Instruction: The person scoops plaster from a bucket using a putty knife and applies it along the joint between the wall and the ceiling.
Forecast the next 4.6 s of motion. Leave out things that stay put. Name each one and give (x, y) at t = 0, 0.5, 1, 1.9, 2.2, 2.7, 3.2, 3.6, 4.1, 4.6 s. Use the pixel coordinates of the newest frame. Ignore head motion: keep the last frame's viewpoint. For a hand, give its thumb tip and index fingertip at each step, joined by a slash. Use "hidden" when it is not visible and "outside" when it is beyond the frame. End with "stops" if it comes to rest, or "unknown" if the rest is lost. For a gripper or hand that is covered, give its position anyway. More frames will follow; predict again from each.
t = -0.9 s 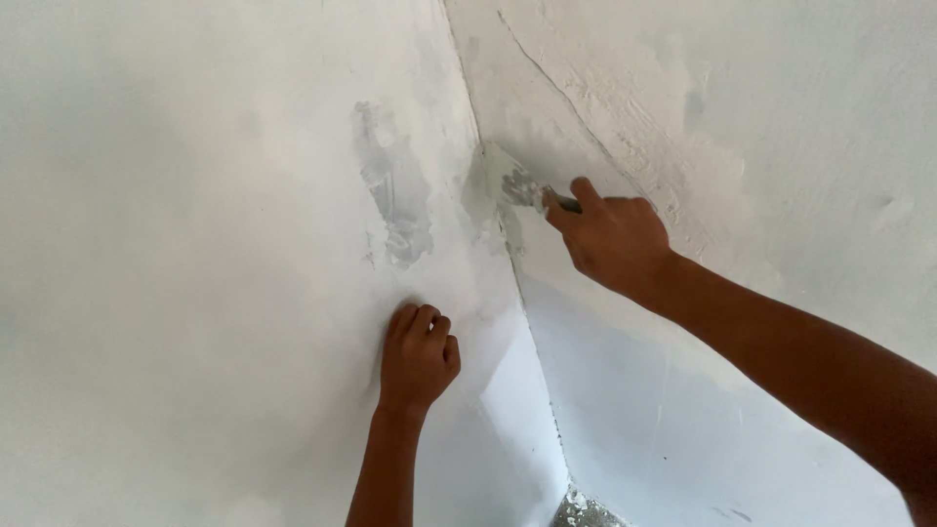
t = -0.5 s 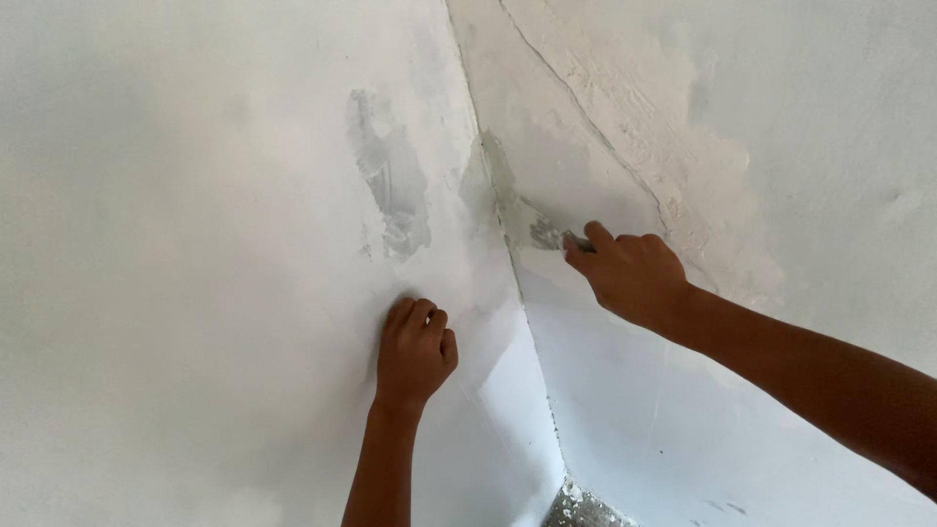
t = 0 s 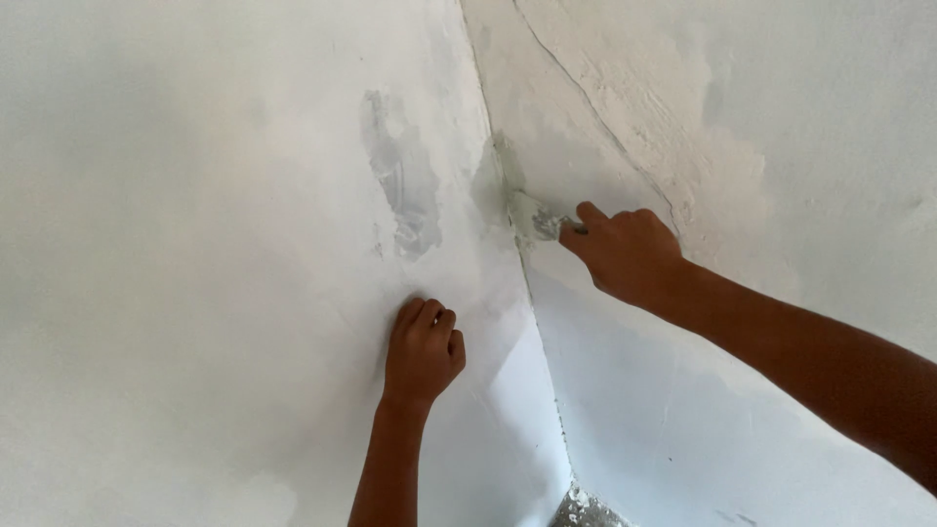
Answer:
plaster-covered metal putty knife: (550, 224) (549, 229) (551, 202) (545, 209) (550, 229) (555, 249) (562, 256) (563, 222) (556, 184) (576, 213)
left hand: (443, 329)/(448, 328) (441, 328)/(444, 329) (440, 329)/(442, 333) (443, 327)/(445, 332) (446, 327)/(447, 336) (441, 327)/(444, 332) (447, 330)/(448, 336) (451, 328)/(453, 336) (457, 335)/(457, 343) (457, 350)/(457, 357)
right hand: (598, 254)/(572, 230) (597, 256)/(573, 239) (602, 235)/(573, 212) (587, 245)/(567, 225) (589, 268)/(572, 246) (601, 286)/(580, 265) (605, 284)/(583, 266) (610, 249)/(587, 234) (604, 213)/(578, 193) (624, 250)/(598, 222)

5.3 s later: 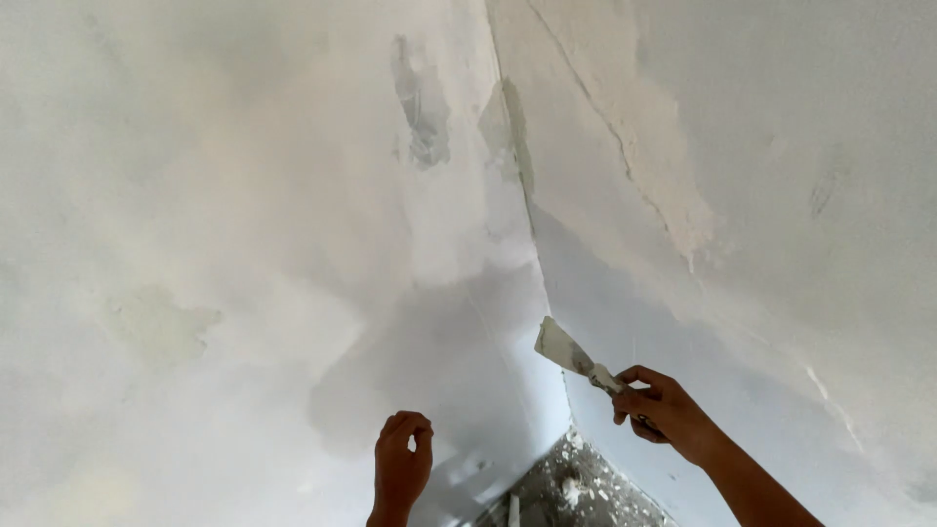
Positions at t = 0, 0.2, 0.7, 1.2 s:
plaster-covered metal putty knife: (589, 369) (580, 405) (559, 449) outside
left hand: (423, 428)/(428, 432) (429, 490)/(433, 494) outside outside
right hand: (620, 397)/(615, 391) (614, 423)/(607, 426) (589, 465)/(588, 460) outside

